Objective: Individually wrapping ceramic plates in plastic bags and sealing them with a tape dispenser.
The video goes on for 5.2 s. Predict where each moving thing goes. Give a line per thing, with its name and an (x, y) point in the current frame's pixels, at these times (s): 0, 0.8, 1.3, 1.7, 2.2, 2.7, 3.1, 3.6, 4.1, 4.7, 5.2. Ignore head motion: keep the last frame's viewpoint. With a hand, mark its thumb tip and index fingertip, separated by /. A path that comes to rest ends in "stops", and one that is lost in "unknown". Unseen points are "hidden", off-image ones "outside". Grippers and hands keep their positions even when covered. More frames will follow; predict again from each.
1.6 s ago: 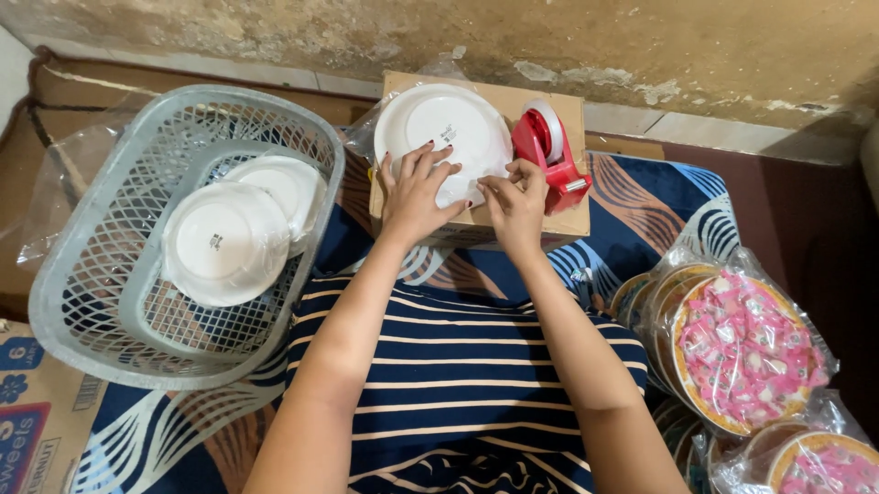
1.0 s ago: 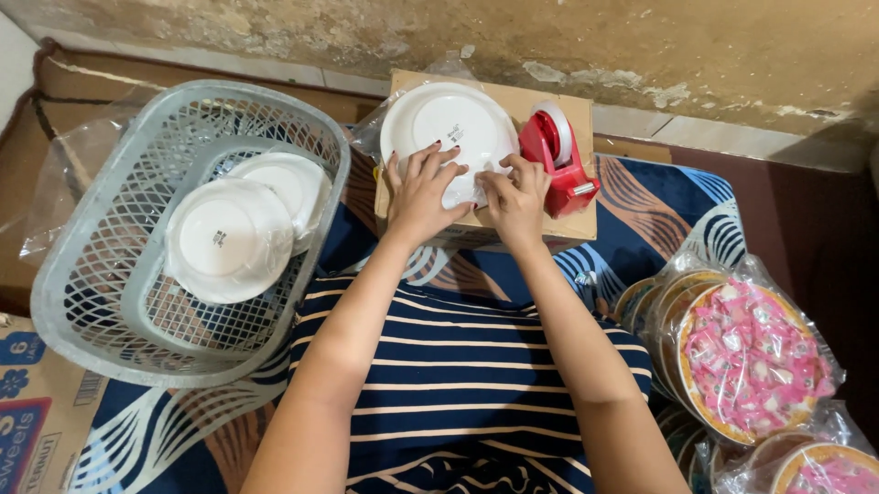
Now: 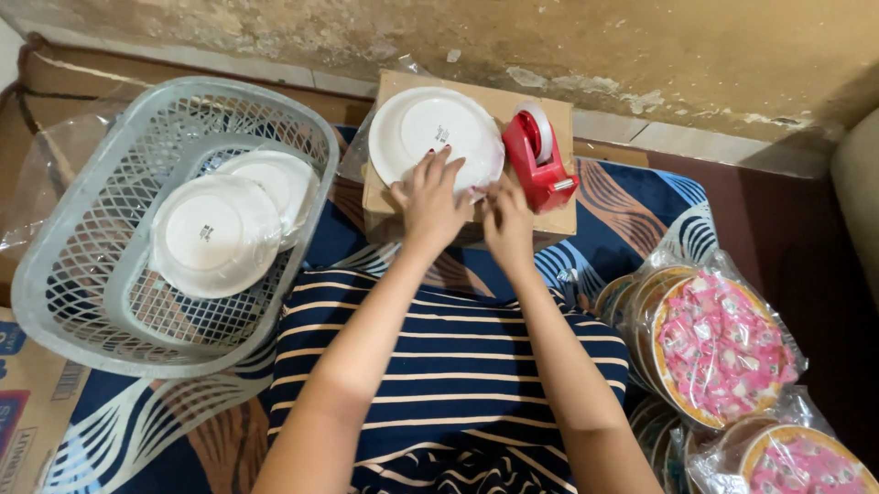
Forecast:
left hand: (469, 191)/(463, 163) (463, 186)/(452, 167) (443, 244)/(440, 196) (411, 208)/(424, 206) (430, 209)/(446, 206) (443, 209)/(434, 196) (436, 219)/(435, 205) (435, 215)/(436, 208) (443, 202)/(436, 210) (445, 200)/(449, 158) (442, 195)/(432, 150)
right hand: (485, 204)/(486, 190) (452, 223)/(470, 177) (473, 236)/(487, 187) (458, 242)/(468, 195) (458, 231)/(460, 212) (455, 222)/(449, 213) (461, 214)/(455, 208) (454, 216)/(460, 212) (463, 199)/(470, 207) (464, 198)/(472, 205) (470, 191)/(479, 194)

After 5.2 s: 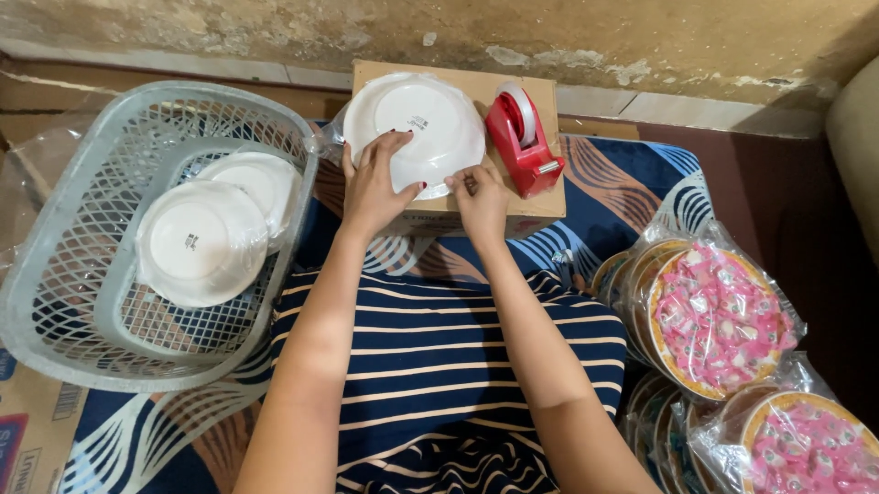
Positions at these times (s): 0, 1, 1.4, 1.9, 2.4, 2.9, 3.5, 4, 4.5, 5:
right hand: (448, 180)/(458, 183) (544, 155)/(547, 160) (551, 141)/(556, 147) (565, 154)/(565, 166) (563, 173)/(563, 184) (549, 180)/(547, 197) (550, 179)/(549, 182) (551, 182)/(550, 182) (557, 185)/(558, 188) (457, 219)/(448, 210)

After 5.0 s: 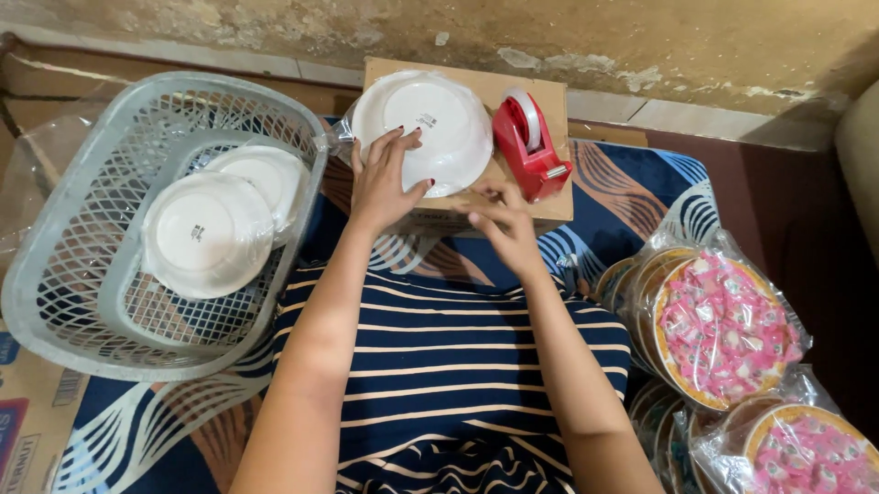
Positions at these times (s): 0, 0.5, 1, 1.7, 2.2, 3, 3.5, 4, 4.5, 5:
left hand: (428, 182)/(418, 142) (427, 184)/(419, 141) (427, 183)/(419, 143) (427, 184)/(419, 147) (428, 182)/(419, 145) (432, 184)/(422, 149) (446, 193)/(440, 160) (362, 194)/(390, 181) (404, 211)/(420, 206) (429, 192)/(427, 195)
right hand: (467, 215)/(458, 206) (454, 182)/(448, 178) (454, 183)/(445, 174) (445, 182)/(446, 171) (443, 179)/(449, 167) (443, 169)/(457, 141) (467, 161)/(473, 134) (459, 198)/(466, 167) (467, 189)/(463, 164) (440, 208)/(447, 205)

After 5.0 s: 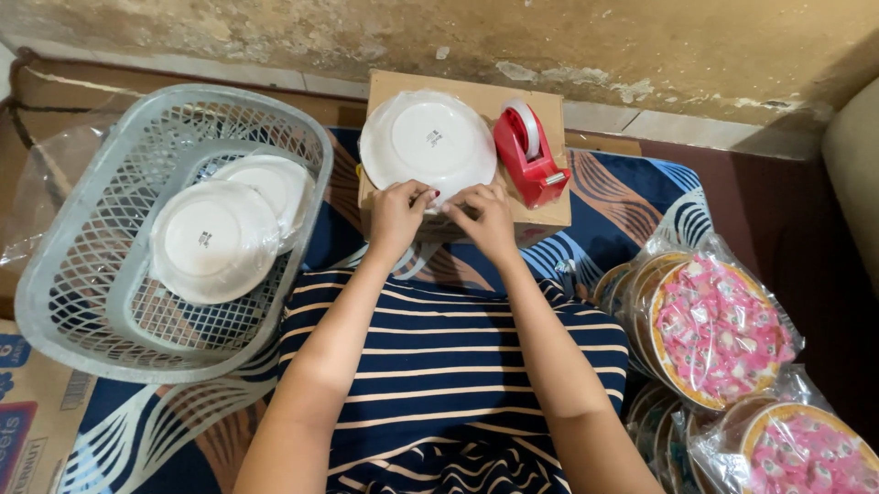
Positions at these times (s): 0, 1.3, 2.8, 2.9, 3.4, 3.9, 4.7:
left hand: (432, 194)/(430, 197) (429, 195)/(421, 202) (433, 192)/(428, 169) stops
right hand: (443, 210)/(449, 207) (449, 199)/(456, 202) (468, 193)/(473, 196) (473, 201)/(475, 200) (568, 159)/(571, 160) (558, 157)/(557, 168) (584, 169)/(586, 178)

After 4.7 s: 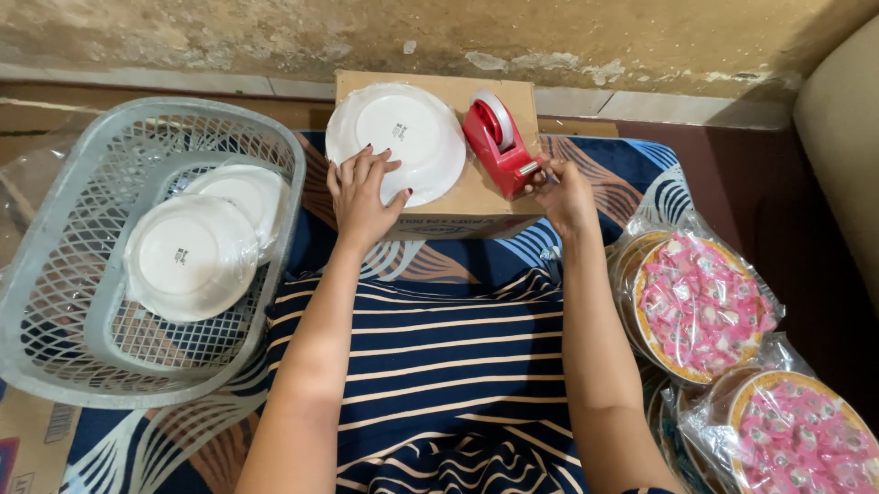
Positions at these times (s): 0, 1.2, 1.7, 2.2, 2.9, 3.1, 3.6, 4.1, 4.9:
right hand: (550, 160)/(553, 169) (539, 170)/(544, 197) (533, 168)/(544, 194) (536, 192)/(543, 198) (533, 193)/(538, 188) (541, 190)/(546, 189) (538, 195)/(540, 193) (525, 204)/(517, 199) (423, 200)/(421, 191)

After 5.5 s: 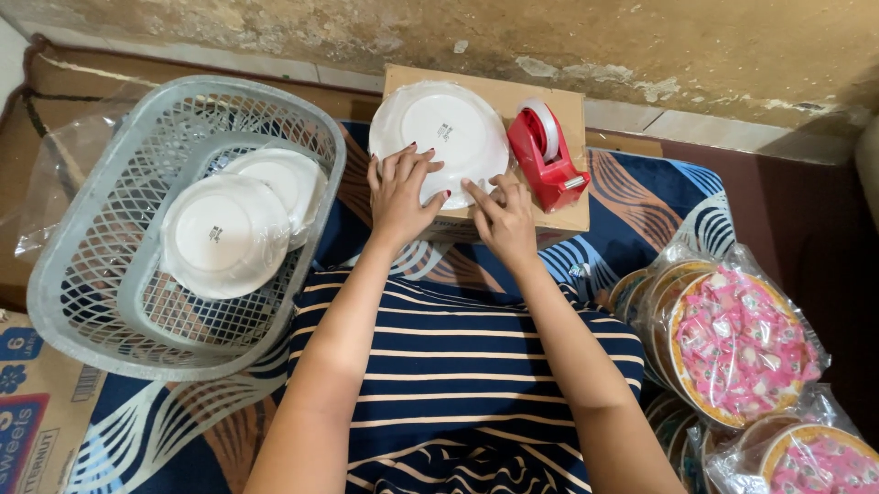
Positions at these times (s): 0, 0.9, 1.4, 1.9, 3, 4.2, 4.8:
white plate of pink sweets in clear plastic bag: (438, 143) (438, 143) (438, 142) (439, 142) (438, 143) (435, 167) (444, 165)
left hand: (446, 194)/(440, 169) (446, 192)/(439, 169) (446, 191)/(439, 168) (445, 192)/(438, 168) (442, 196)/(438, 171) (446, 243)/(440, 188) (421, 201)/(423, 161)
right hand: (478, 200)/(464, 181) (456, 196)/(462, 189) (463, 196)/(468, 191) (459, 195)/(463, 185) (451, 197)/(464, 175) (494, 195)/(488, 190) (523, 192)/(521, 173)

